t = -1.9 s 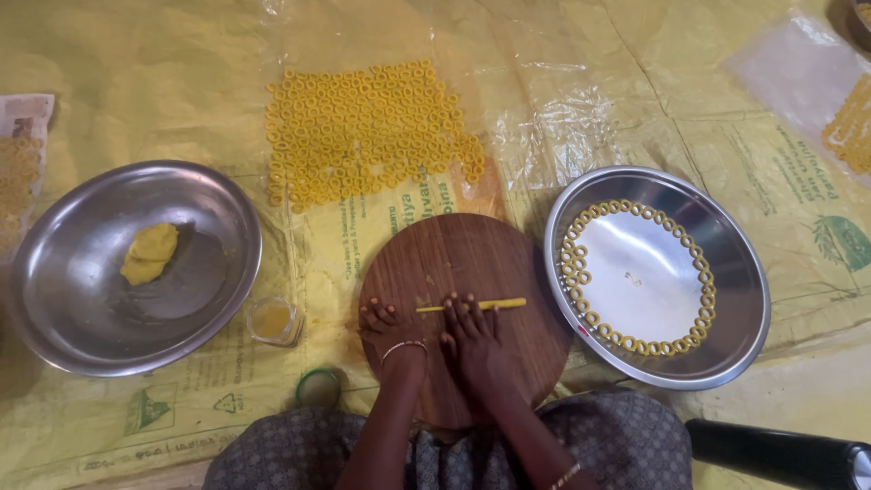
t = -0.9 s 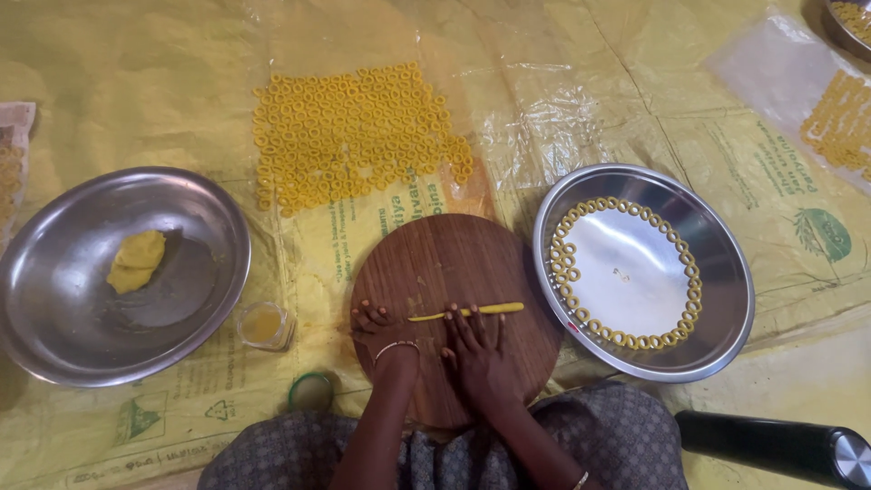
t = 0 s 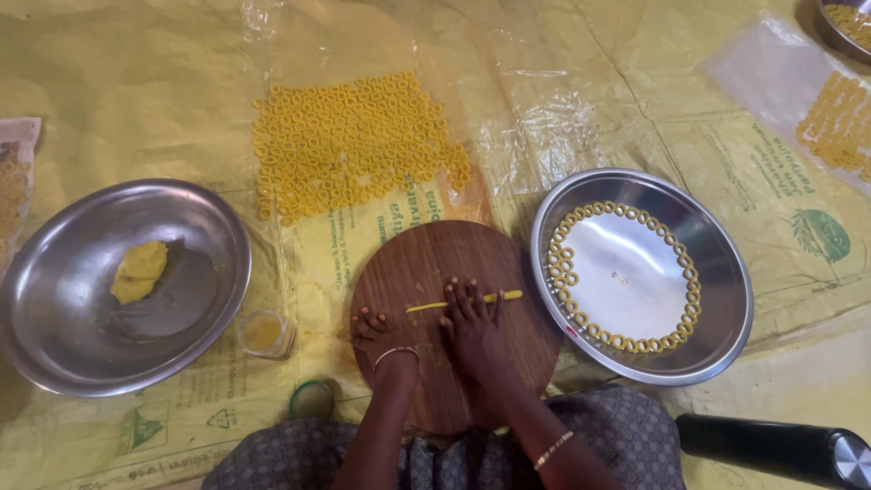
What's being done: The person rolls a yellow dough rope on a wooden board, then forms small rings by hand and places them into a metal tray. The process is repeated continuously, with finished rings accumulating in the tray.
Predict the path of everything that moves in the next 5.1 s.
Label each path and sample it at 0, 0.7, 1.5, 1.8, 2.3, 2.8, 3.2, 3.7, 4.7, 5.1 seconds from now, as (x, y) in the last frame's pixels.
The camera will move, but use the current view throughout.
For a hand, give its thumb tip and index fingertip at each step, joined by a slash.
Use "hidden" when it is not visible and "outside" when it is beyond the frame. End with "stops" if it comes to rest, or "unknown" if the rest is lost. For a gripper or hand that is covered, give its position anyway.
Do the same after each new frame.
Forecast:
yellow dough rope: (465, 301) (469, 313) (469, 300) (473, 319) (475, 318) (472, 317) (469, 303) (467, 304) (457, 299) (464, 297)
left hand: (409, 374)/(391, 325) (403, 369)/(392, 328) (401, 377)/(385, 330) (405, 390)/(389, 331) (404, 388)/(387, 334) (399, 384)/(387, 331) (399, 368)/(382, 328) (411, 320)/(416, 304) (422, 297)/(408, 303) (429, 294)/(426, 301)
right hand: (445, 322)/(451, 288) (453, 347)/(459, 311) (455, 318)/(462, 285) (460, 351)/(468, 315) (464, 350)/(472, 314) (465, 345)/(471, 308) (486, 309)/(483, 281) (480, 314)/(471, 302) (442, 322)/(436, 316) (450, 310)/(446, 305)

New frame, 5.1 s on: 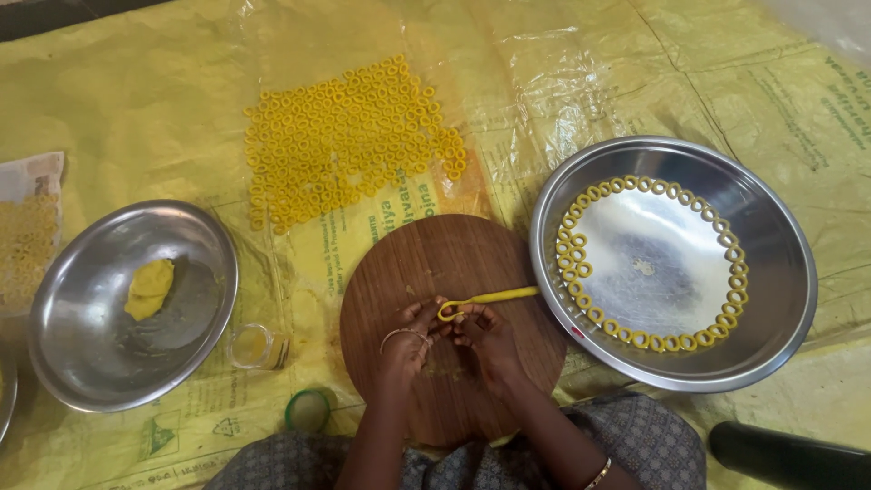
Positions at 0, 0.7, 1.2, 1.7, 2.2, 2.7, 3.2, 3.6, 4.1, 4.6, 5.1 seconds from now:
yellow dough rope: (485, 298) (490, 298) (493, 296) (496, 301) (498, 301) (506, 302) stops
small yellow dough ring: hidden hidden hidden hidden (420, 313) (433, 313) (438, 316) stops
left hand: (441, 300)/(441, 305) (447, 306)/(447, 309) (446, 313)/(445, 312) (439, 319)/(437, 310) (420, 304)/(419, 302) (431, 302)/(431, 296) (437, 308)/(435, 304) stops
right hand: (461, 317)/(458, 310) (457, 316)/(455, 311) (465, 318)/(456, 301) (454, 324)/(449, 312) (449, 323)/(444, 316) (440, 314)/(439, 309) (446, 310)/(443, 307) (447, 312)/(446, 305) stops

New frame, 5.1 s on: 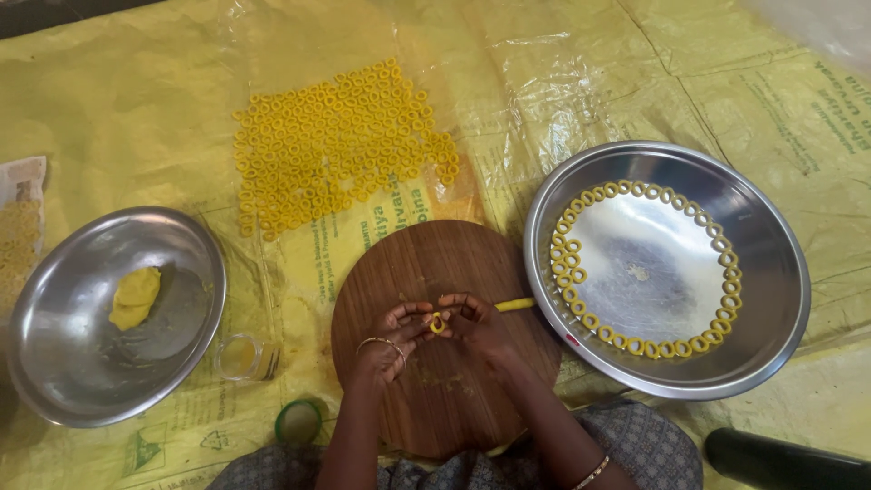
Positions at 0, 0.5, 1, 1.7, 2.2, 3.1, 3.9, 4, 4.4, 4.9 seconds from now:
yellow dough rope: (501, 306) (501, 306) (501, 306) (501, 306) (501, 306) (501, 306) (482, 327) (475, 332) (433, 346) (432, 341)
small yellow dough ring: (437, 324) (442, 314) (519, 270) hidden hidden hidden (586, 238) stops
left hand: (430, 316)/(428, 308) (431, 311)/(428, 299) (428, 319)/(427, 301) (435, 319)/(426, 316) (439, 319)/(431, 319) (443, 329)/(429, 316) (446, 337)/(442, 330) (436, 341)/(434, 333) (398, 356)/(397, 344) (418, 363)/(393, 336)
right hand: (446, 313)/(441, 303) (449, 308)/(443, 308) (533, 275)/(531, 267) (610, 235)/(607, 236) (610, 229)/(609, 227) (607, 221)/(604, 213) (513, 329)/(503, 312) (508, 334)/(497, 317) (476, 358)/(462, 328) (420, 361)/(422, 321)

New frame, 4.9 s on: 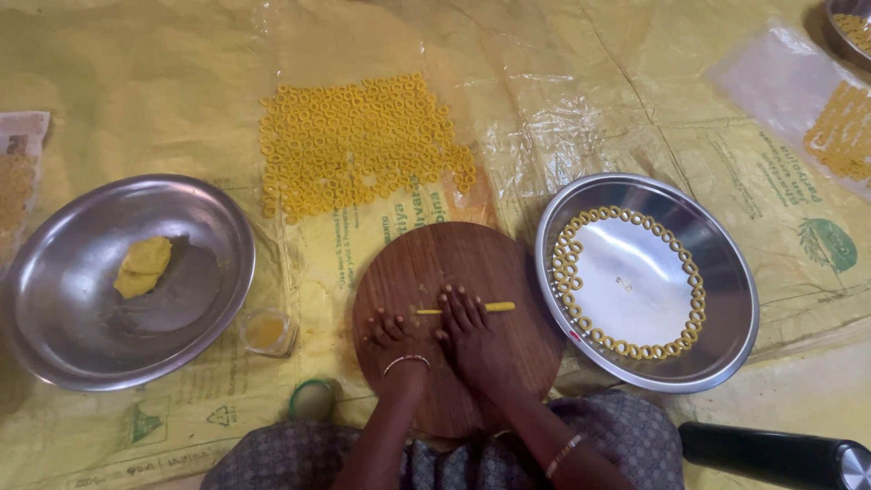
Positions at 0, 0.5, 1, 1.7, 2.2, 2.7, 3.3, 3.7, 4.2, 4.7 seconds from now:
left hand: (420, 343)/(395, 318) (428, 348)/(396, 311) (432, 358)/(394, 310) (430, 341)/(393, 310) (427, 345)/(395, 312) (418, 368)/(395, 311) (418, 355)/(391, 311) (417, 363)/(392, 311) (419, 347)/(389, 311) (419, 343)/(390, 309)
right hand: (440, 333)/(445, 296) (442, 343)/(448, 306) (441, 345)/(448, 306) (446, 334)/(454, 298) (453, 343)/(461, 306) (455, 343)/(462, 305) (457, 333)/(464, 297) (461, 344)/(468, 307) (463, 342)/(470, 306) (495, 310)/(491, 294)

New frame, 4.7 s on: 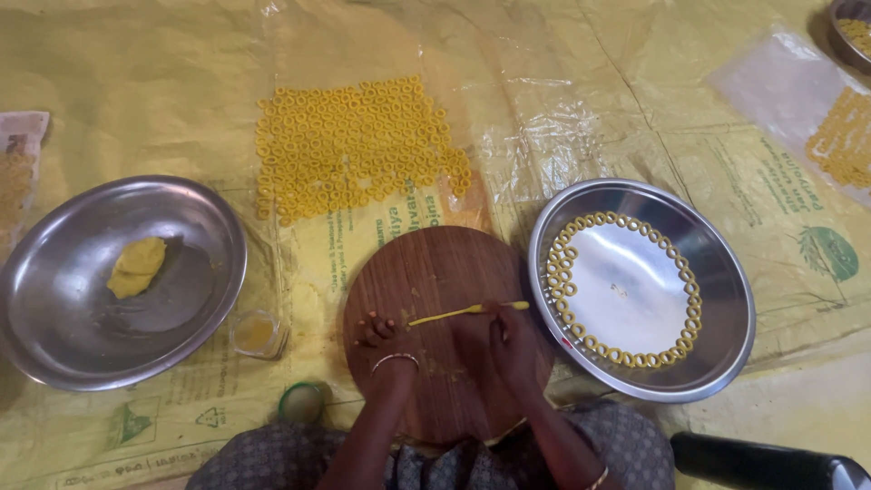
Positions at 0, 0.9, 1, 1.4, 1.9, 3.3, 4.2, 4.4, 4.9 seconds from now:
left hand: (417, 353)/(388, 318) (445, 313)/(442, 314) (444, 310)/(441, 312) stops
right hand: (494, 322)/(490, 306) (457, 340)/(455, 325) (453, 339)/(452, 329) (458, 330)/(452, 326) (466, 327)/(462, 317) (457, 323)/(452, 316) stops

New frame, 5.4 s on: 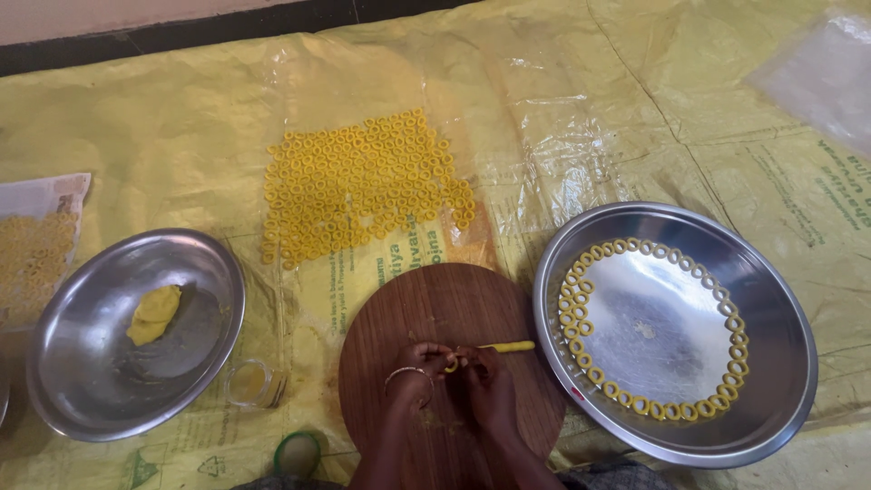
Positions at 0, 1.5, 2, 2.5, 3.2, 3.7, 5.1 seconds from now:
small yellow dough ring: hidden (422, 361) (435, 361) (442, 357) (449, 355) stops
left hand: (453, 355)/(450, 354) (419, 355)/(420, 353) (433, 348)/(433, 345) (438, 349)/(439, 346) (441, 349)/(442, 346) (442, 352)/(442, 351) (445, 351)/(443, 343)
right hand: (468, 365)/(463, 351) (446, 370)/(446, 365) (443, 358)/(439, 351) (450, 352)/(448, 349) (457, 349)/(453, 342) stops

